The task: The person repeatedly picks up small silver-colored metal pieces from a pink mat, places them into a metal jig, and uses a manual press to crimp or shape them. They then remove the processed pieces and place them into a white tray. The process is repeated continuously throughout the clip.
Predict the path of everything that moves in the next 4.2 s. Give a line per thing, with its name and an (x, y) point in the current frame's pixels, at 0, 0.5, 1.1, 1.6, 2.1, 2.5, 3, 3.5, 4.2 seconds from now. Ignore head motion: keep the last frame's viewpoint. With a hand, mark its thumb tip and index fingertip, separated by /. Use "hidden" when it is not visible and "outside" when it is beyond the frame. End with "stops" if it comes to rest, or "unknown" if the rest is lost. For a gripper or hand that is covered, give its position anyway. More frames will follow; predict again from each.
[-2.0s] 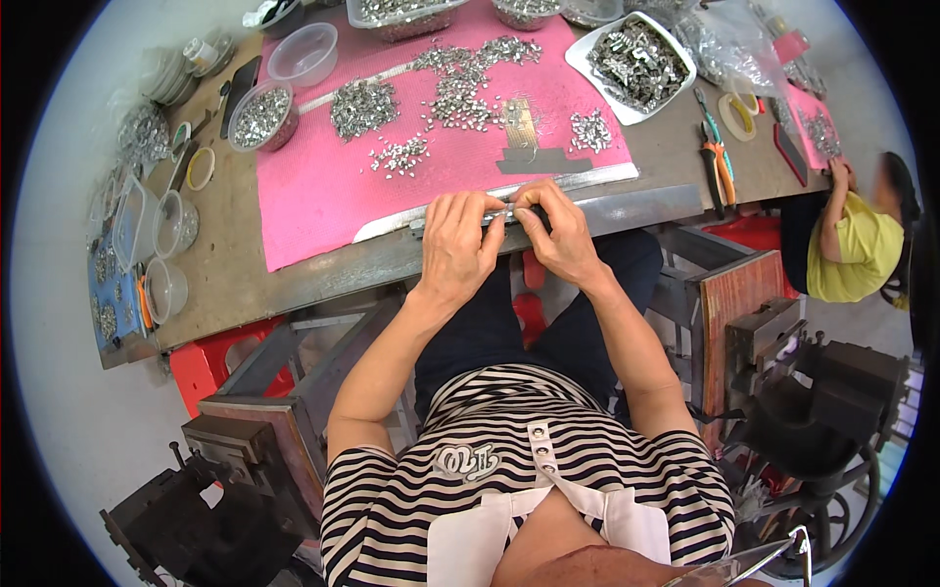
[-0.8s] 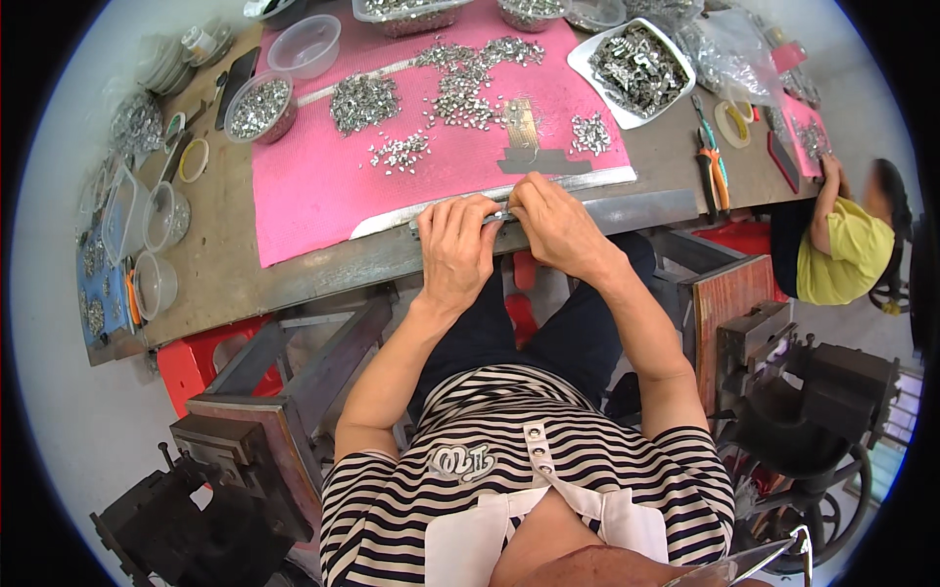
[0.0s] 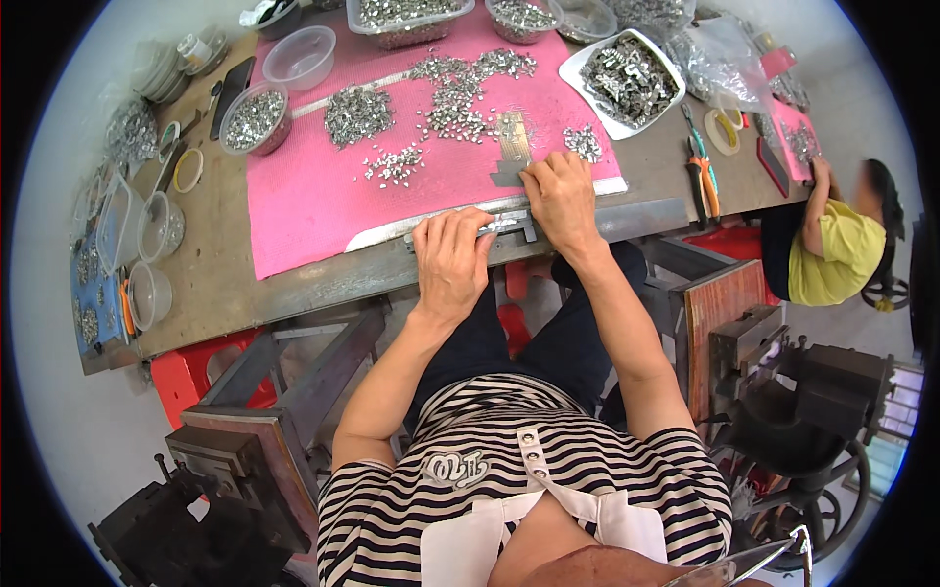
long metal jig: (474, 230) (466, 231) (459, 233) (429, 242) stops
left hand: (489, 236)/(487, 218) (489, 236)/(486, 216) (490, 234)/(486, 211) (411, 183)/(410, 161) (373, 120)/(371, 110) (404, 136)/(406, 129) (432, 180)/(437, 167) (438, 183)/(434, 176) (423, 195)/(420, 192)
right hand: (523, 177)/(530, 174) (512, 219)/(517, 214) (507, 223)/(508, 214) (498, 206)/(495, 199) (389, 117)/(390, 106) (454, 161)/(457, 154) (484, 180)/(477, 170) (486, 183)/(486, 176) (452, 233)/(454, 227)

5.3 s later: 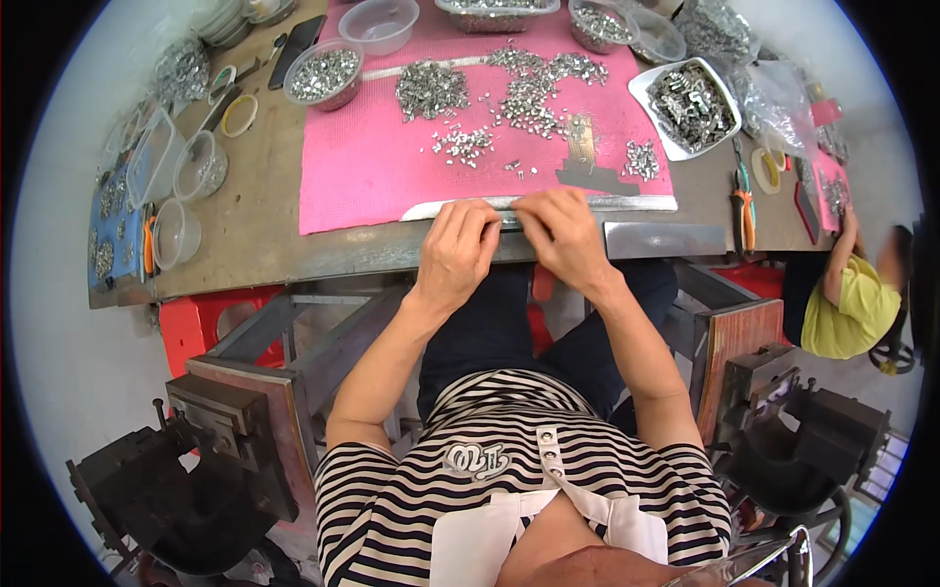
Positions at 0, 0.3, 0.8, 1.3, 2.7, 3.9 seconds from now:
left hand: (493, 225)/(493, 217) (503, 197)/(498, 187) (504, 169)/(496, 162) (504, 170)/(497, 165) (500, 217)/(500, 212) (504, 230)/(498, 211)
right hand: (524, 216)/(521, 204) (537, 172)/(543, 167) (531, 209)/(535, 202) (526, 218)/(527, 211) (517, 173)/(522, 168) (526, 218)/(532, 213)

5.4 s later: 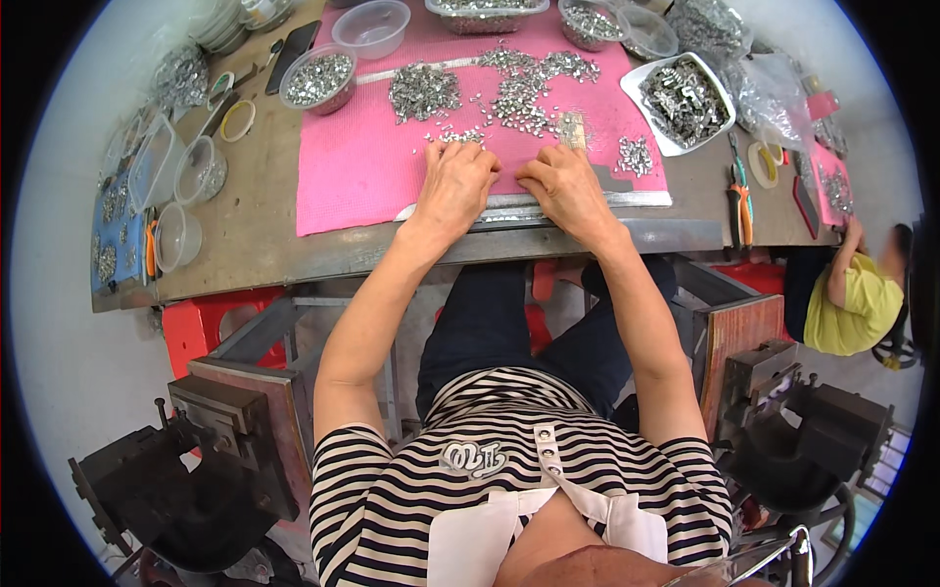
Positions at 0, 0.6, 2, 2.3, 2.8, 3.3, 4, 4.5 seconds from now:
left hand: (494, 175)/(494, 169) (512, 215)/(511, 209) (490, 168)/(487, 160) (489, 176)/(485, 172) (483, 187)/(480, 181) (482, 189)/(483, 183) (518, 212)/(520, 205) (521, 218)/(524, 211)
right hand: (522, 183)/(527, 177) (525, 182)/(528, 178) (536, 205)/(535, 197) (528, 173)/(524, 168) (490, 154)/(494, 148) (544, 213)/(549, 207) (542, 216)/(547, 210) (571, 201)/(572, 195)

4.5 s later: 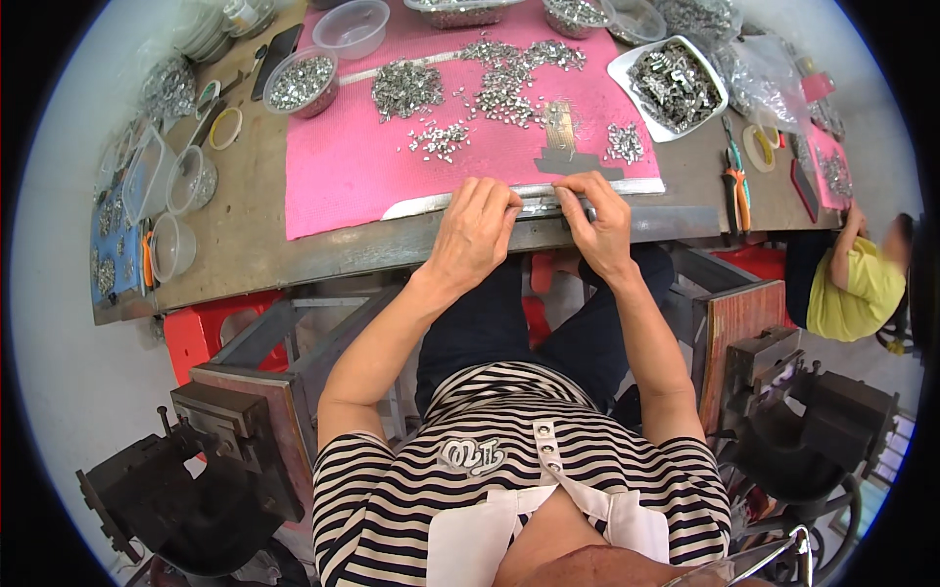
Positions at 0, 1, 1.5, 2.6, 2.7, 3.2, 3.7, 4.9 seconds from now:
long metal jig: (526, 207) (531, 206) (530, 206) (530, 206) (531, 206) (532, 206) (532, 206) (506, 213)
left hand: (510, 211)/(512, 203) (510, 212)/(509, 205) (508, 210)/(505, 203) (503, 207)/(500, 198) (503, 207)/(500, 198) (502, 208)/(498, 200) (503, 211)/(500, 204) (458, 231)/(444, 191)

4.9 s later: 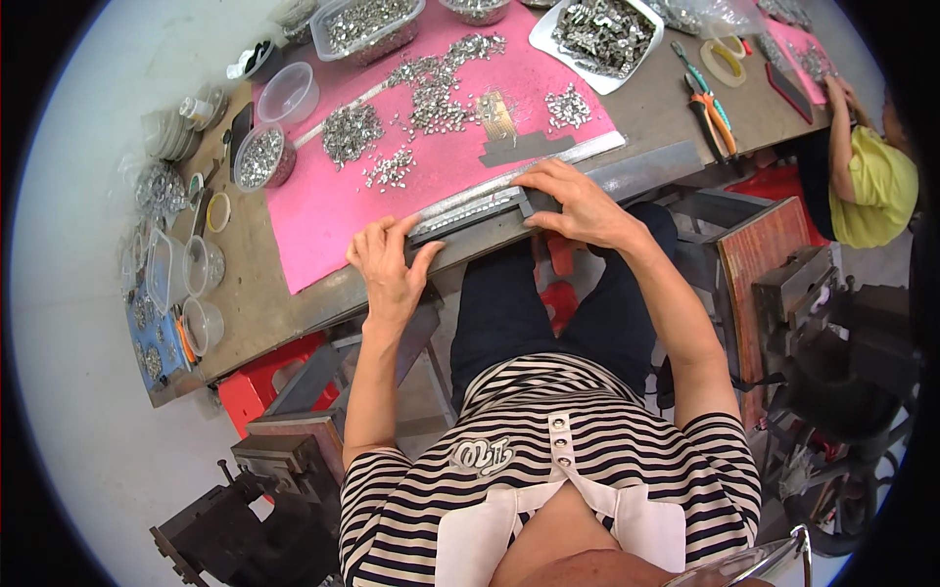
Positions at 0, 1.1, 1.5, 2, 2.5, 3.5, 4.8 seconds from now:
long metal jig: (467, 217) (783, 301) (787, 304) (792, 312) (796, 307) (790, 286) (509, 209)
dark spoked press handwheel: (846, 459) (846, 459) hidden hidden hidden (874, 465) (869, 461)
left hand: (436, 245)/(410, 214) (803, 277)/(811, 272) (771, 337)/(799, 283) (777, 349)/(808, 292) (784, 345)/(812, 287) (811, 272)/(833, 266) (485, 230)/(477, 207)
right hand: (531, 221)/(517, 180) (763, 319)/(778, 336) (796, 505)/(800, 521) unknown

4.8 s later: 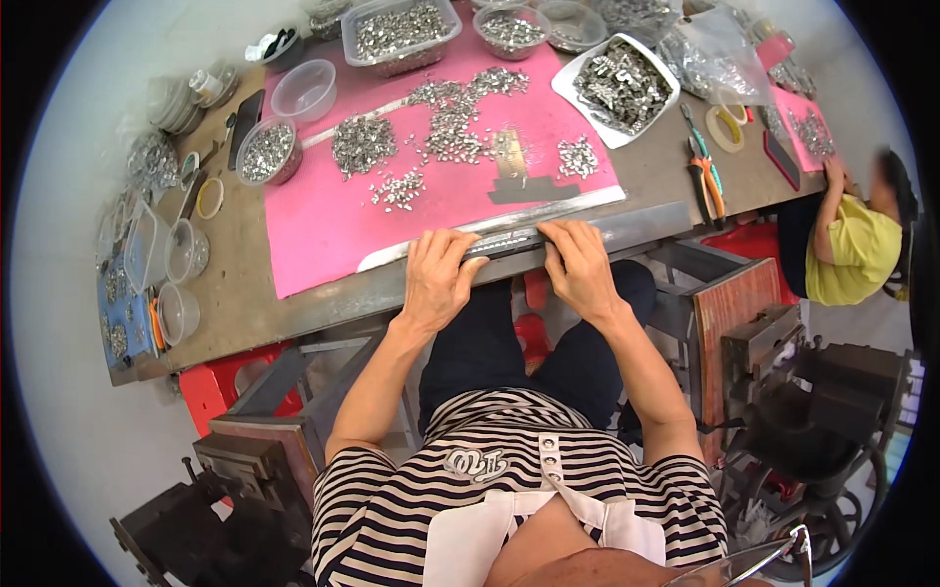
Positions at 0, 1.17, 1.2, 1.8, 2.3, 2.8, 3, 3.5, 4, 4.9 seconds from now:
long metal jig: (504, 244) (477, 232) (479, 233) (486, 235) (488, 234) (506, 232) stops
left hand: (479, 262)/(476, 239) (449, 268)/(436, 247) (468, 262)/(445, 233) (474, 253)/(444, 214) (474, 254)/(449, 221) (519, 197)/(521, 184) (556, 171)/(557, 163) (546, 160)/(545, 152) (554, 165)/(554, 162) (492, 227)/(494, 219)
right hand: (548, 250)/(542, 222) (513, 241)/(528, 206) (513, 242)/(527, 207) (548, 178)/(542, 171) (559, 178)/(558, 172) (572, 190)/(577, 184) (574, 194)/(578, 187) (579, 193)/(580, 186) (580, 193)/(581, 186) (517, 229)/(516, 221)

